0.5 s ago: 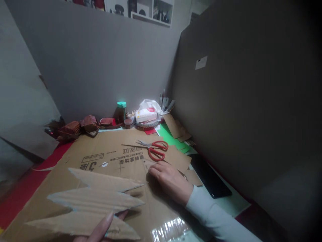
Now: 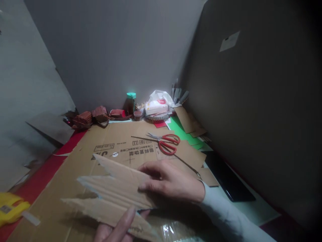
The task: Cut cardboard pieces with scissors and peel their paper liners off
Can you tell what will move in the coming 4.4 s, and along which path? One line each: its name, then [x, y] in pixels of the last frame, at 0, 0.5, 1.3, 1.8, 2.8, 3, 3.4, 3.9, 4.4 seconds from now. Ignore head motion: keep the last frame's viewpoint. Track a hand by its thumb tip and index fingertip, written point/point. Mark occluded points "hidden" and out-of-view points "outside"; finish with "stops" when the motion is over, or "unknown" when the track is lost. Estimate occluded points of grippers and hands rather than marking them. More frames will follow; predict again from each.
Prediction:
zigzag-cut cardboard piece: [117, 194] [126, 197] [124, 197] [126, 201] [128, 202] [128, 205] [126, 203] [128, 195] [123, 180]
right hand: [137, 187]/[136, 180] [138, 185]/[141, 182] [139, 181]/[140, 183] [138, 193]/[139, 195] [142, 227]/[137, 222] [142, 222]/[139, 220] [141, 211]/[142, 216] [135, 201]/[135, 179] [160, 170]/[160, 147]

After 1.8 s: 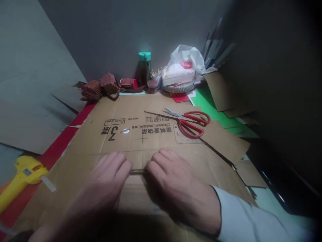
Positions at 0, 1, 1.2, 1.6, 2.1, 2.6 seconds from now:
zigzag-cut cardboard piece: [137, 185] [138, 188] [138, 192] [136, 189] [139, 181] [132, 168]
left hand: [123, 172]/[126, 178] [125, 181]/[135, 181] [127, 196]/[137, 184] [132, 214]/[136, 196] [131, 195]/[140, 172] [120, 194]/[121, 159]
right hand: [151, 179]/[152, 181] [156, 221]/[149, 211] [155, 217]/[151, 209] [154, 203]/[155, 205] [147, 191]/[147, 164] [191, 169]/[189, 128]

